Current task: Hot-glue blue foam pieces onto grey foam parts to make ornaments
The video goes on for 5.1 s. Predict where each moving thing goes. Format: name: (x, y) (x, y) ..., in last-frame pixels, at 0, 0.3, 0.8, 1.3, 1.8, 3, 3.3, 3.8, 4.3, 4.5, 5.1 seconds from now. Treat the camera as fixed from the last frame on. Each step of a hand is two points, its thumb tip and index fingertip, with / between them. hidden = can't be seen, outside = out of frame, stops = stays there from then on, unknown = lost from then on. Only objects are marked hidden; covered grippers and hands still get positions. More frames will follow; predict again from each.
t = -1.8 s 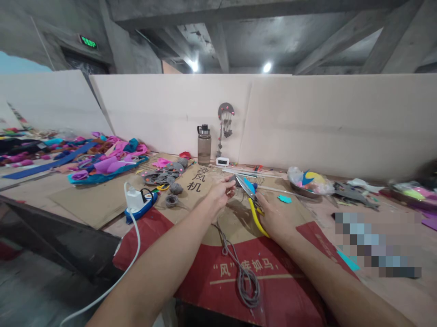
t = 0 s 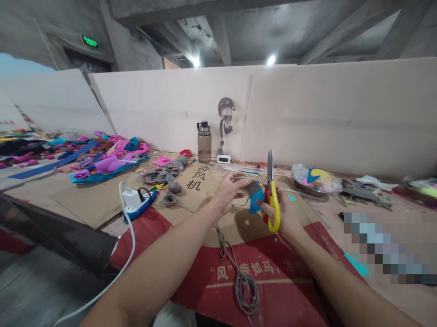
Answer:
grey and blue foam crescent: (255, 193) (254, 188) (254, 189) (259, 186) (259, 186) (259, 186) (257, 186) (258, 188) (260, 186) (259, 186) (240, 179)
left hand: (251, 180)/(245, 177) (246, 186)/(243, 175) (243, 188)/(240, 178) (251, 188)/(251, 188) (248, 189)/(247, 190) (245, 172)/(244, 180) (240, 171)/(239, 172) (241, 177)/(243, 179) (229, 163)/(227, 177) (258, 182)/(247, 198) (245, 176)/(243, 176)

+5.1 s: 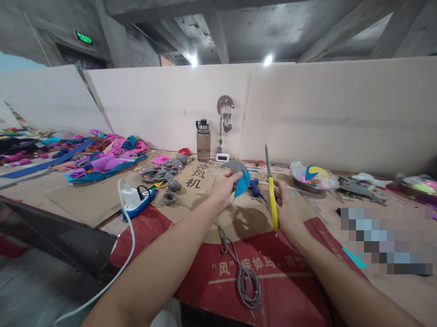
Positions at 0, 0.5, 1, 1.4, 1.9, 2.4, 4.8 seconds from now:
yellow and red handled scissors: (272, 191) (259, 197) (256, 198) (256, 195) (257, 196) (256, 198) (310, 229)
grey and blue foam crescent: (240, 175) (236, 174) (231, 171) (232, 172) (231, 172) (231, 175) (231, 176)
left hand: (245, 172)/(243, 173) (240, 171)/(236, 173) (234, 170)/(232, 170) (238, 170)/(234, 172) (235, 172)/(232, 174) (235, 176)/(233, 177) (236, 177)/(233, 178)
right hand: (260, 191)/(265, 182) (258, 201)/(255, 185) (261, 203)/(258, 189) (265, 199)/(262, 186) (264, 200)/(262, 187) (261, 203)/(260, 190) unknown

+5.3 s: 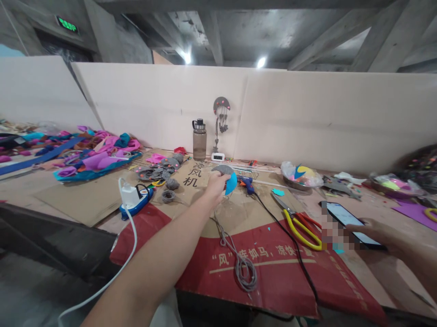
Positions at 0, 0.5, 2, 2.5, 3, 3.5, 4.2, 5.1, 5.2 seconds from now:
grey and blue foam crescent: (228, 176) (237, 173) (242, 176) stops
left hand: (232, 176)/(230, 176) (242, 174)/(236, 174) (244, 177)/(243, 179) (249, 183)/(250, 179) (242, 175)/(240, 176) (236, 165)/(237, 172) (240, 167)/(242, 172) (245, 178)/(243, 181) (242, 176)/(240, 179)

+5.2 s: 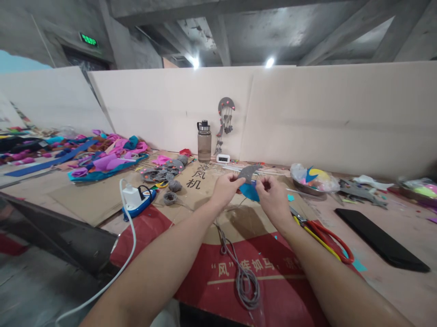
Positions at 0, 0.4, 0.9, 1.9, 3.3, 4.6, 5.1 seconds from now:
yellow and red handled scissors: (311, 231) (311, 231) (311, 231) (311, 231) (296, 208) (261, 194) (261, 194)
grey and blue foam crescent: (247, 181) (237, 178) (250, 183) (235, 179) (230, 174) (232, 177) (232, 179)
left hand: (246, 179)/(244, 183) (236, 174)/(234, 176) (249, 182)/(249, 180) (234, 175)/(232, 174) (229, 171)/(225, 169) (232, 173)/(228, 170) (235, 173)/(229, 169)
right hand: (258, 181)/(258, 185) (253, 184)/(258, 202) (253, 182)/(254, 182) (257, 178)/(256, 191) (299, 217)/(290, 192) (270, 198)/(264, 186) (268, 200)/(263, 186)

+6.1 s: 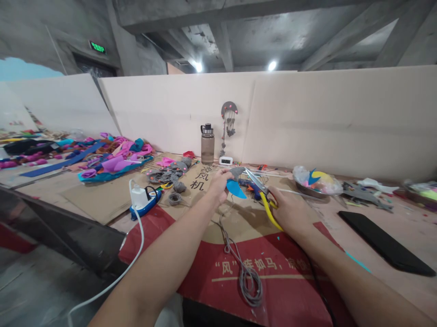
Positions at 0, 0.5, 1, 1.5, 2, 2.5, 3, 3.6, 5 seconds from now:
yellow and red handled scissors: (265, 195) (262, 196) (262, 198) (257, 206) (252, 223) (263, 200) (319, 224) (312, 218) (312, 218)
grey and blue foam crescent: (235, 180) (236, 181) (235, 182) (220, 171) (201, 158) (223, 162) (233, 161) (240, 163) (242, 168)
right hand: (273, 200)/(268, 190) (269, 202)/(265, 189) (270, 204)/(263, 193) (261, 211)/(256, 202) (255, 225)/(249, 217) (267, 203)/(264, 194) (316, 225)/(319, 221) (258, 179)/(257, 178) (259, 177)/(263, 181)

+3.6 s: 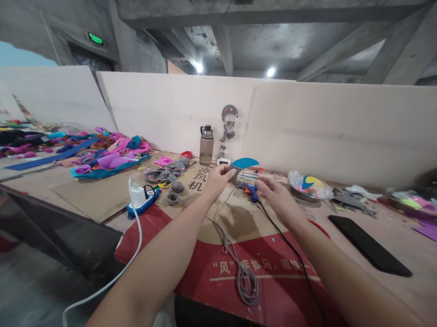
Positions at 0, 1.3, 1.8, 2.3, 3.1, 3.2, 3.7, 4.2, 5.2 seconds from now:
grey and blue foam crescent: (240, 166) (241, 171) (199, 154) (209, 162) (249, 179) (248, 182) (247, 177) stops
grey string: (245, 279) (246, 278) (244, 262) (253, 218) (250, 230) stops
left hand: (237, 170)/(235, 172) (234, 175)/(239, 175) (201, 158)/(204, 153) (208, 155)/(214, 158) (243, 171)/(244, 174) (244, 169)/(246, 177) (248, 176)/(245, 180) (246, 173)/(243, 178) (250, 176)/(249, 178)
right hand: (257, 182)/(255, 181) (258, 180)/(261, 184) (272, 173)/(276, 177) (260, 200)/(255, 201) (264, 175)/(265, 180) (267, 174)/(268, 179) (250, 180)/(253, 183) (254, 181)/(255, 187) (265, 175)/(265, 180)

